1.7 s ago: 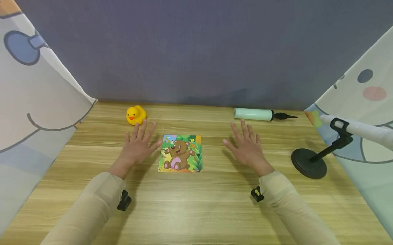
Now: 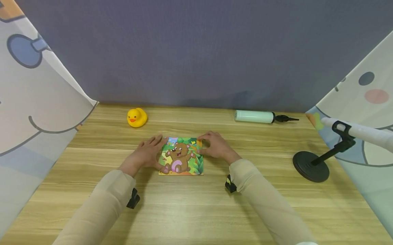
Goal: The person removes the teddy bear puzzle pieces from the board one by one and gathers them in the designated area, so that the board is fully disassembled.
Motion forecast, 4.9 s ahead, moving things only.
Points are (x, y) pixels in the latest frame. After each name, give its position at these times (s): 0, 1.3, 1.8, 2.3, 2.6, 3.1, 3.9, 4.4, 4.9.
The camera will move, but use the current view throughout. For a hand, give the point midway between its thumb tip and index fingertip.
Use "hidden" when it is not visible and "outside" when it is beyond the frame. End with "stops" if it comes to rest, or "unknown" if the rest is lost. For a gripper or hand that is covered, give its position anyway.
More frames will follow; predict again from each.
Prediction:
green puzzle piece with yellow bird and orange corner: (196, 144) (195, 143) (196, 143) (195, 143) (196, 143) (196, 143) (211, 143) (221, 145) (220, 145)
right hand: (196, 147) (192, 146) (192, 147) (193, 148) (196, 147) (196, 148) (215, 144) (225, 146) (224, 146)

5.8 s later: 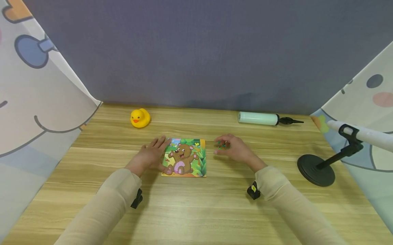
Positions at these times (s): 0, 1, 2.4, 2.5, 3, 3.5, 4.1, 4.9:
puzzle piece with bear paw and leaves: (198, 157) (198, 157) (197, 156) (198, 156) (198, 155) (197, 153) (198, 152) (210, 150)
right hand: (215, 149) (198, 160) (197, 160) (197, 160) (199, 162) (200, 156) (198, 155) (212, 152)

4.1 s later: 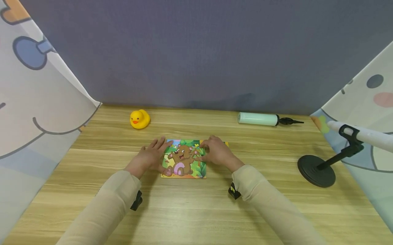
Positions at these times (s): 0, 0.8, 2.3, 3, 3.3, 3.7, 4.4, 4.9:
puzzle piece with bear paw and leaves: (198, 153) (210, 152) (241, 148) stops
right hand: (198, 156) (212, 153) (244, 151) (242, 151) (233, 152) (215, 161) (196, 172) (197, 174)

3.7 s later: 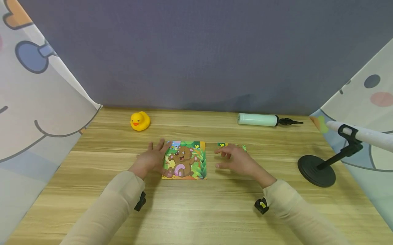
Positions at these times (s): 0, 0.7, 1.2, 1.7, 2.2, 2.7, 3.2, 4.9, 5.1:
corner puzzle piece with green leaves: (199, 173) (199, 173) (198, 171) (199, 171) (198, 170) (200, 168) (213, 159) (255, 149) (256, 150)
right hand: (216, 162) (197, 173) (198, 175) (199, 176) (199, 176) (203, 171) (215, 164) (259, 153) (260, 153)

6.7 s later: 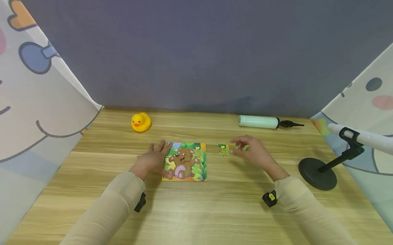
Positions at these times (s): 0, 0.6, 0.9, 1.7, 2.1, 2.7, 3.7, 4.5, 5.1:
right hand: (232, 148) (207, 150) (198, 152) (190, 155) (190, 155) (189, 155) (181, 150) (184, 154) (188, 155)

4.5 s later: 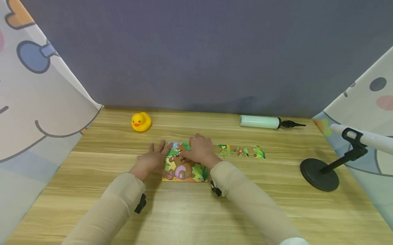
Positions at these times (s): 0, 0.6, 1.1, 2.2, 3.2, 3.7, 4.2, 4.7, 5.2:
puzzle piece with top of bear's head: (185, 148) (187, 152) (188, 155) (222, 161) (227, 166) stops
right hand: (184, 154) (188, 156) (189, 156) (226, 164) (230, 168) (215, 162) (196, 162) (187, 163) (187, 164)

